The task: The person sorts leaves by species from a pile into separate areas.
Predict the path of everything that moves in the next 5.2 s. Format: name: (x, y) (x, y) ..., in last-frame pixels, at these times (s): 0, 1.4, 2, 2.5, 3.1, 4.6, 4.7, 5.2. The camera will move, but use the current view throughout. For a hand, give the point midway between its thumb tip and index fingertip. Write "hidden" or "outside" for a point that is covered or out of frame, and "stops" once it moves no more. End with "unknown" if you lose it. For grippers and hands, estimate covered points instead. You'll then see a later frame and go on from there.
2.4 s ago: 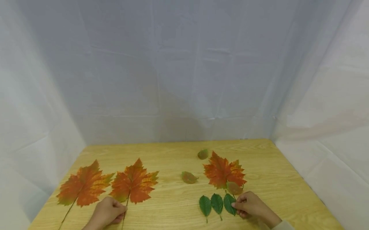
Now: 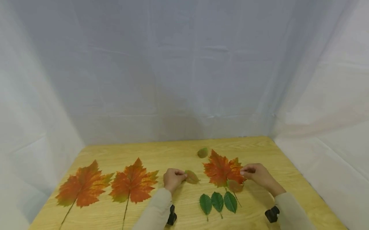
small orange-green oval leaf: (235, 186) (248, 175) (266, 186) (268, 186) (263, 180) stops
small yellow-brown oval leaf: (191, 177) (191, 178) (192, 177) (192, 177) (192, 178) (246, 182) (247, 183) (248, 185)
left hand: (182, 173) (181, 173) (181, 173) (181, 174) (181, 174) (234, 175) (235, 176) (237, 178)
right hand: (233, 171) (243, 169) (262, 180) (265, 180) (259, 176) stops

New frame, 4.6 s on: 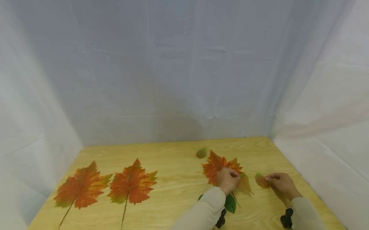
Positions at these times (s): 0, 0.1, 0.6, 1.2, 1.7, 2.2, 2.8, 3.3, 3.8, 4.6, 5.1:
left hand: (233, 176) (234, 176) (236, 179) (243, 189) (252, 199) (253, 197) (254, 197) (256, 192) (211, 171) (127, 201) (124, 206)

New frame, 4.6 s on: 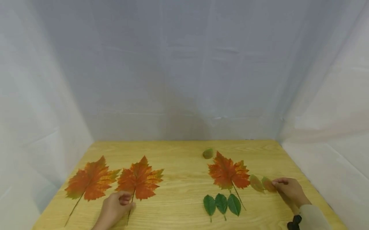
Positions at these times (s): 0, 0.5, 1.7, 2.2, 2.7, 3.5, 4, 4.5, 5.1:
large red-orange maple leaf: (229, 172) (229, 172) (229, 172) (228, 172) (229, 171) (213, 158) (182, 178) stops
right hand: (267, 181) (266, 181) (229, 186) (228, 187) (229, 186) (213, 175) (182, 190) (179, 195) (178, 196)

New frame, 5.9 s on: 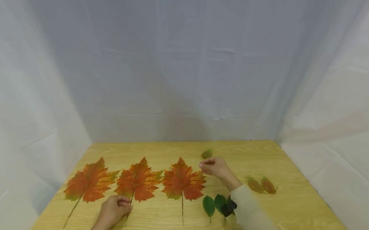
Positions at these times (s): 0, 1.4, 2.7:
small olive-green oval leaf: (207, 154) (207, 154) (223, 157)
right hand: (194, 163) (204, 152) (221, 154)

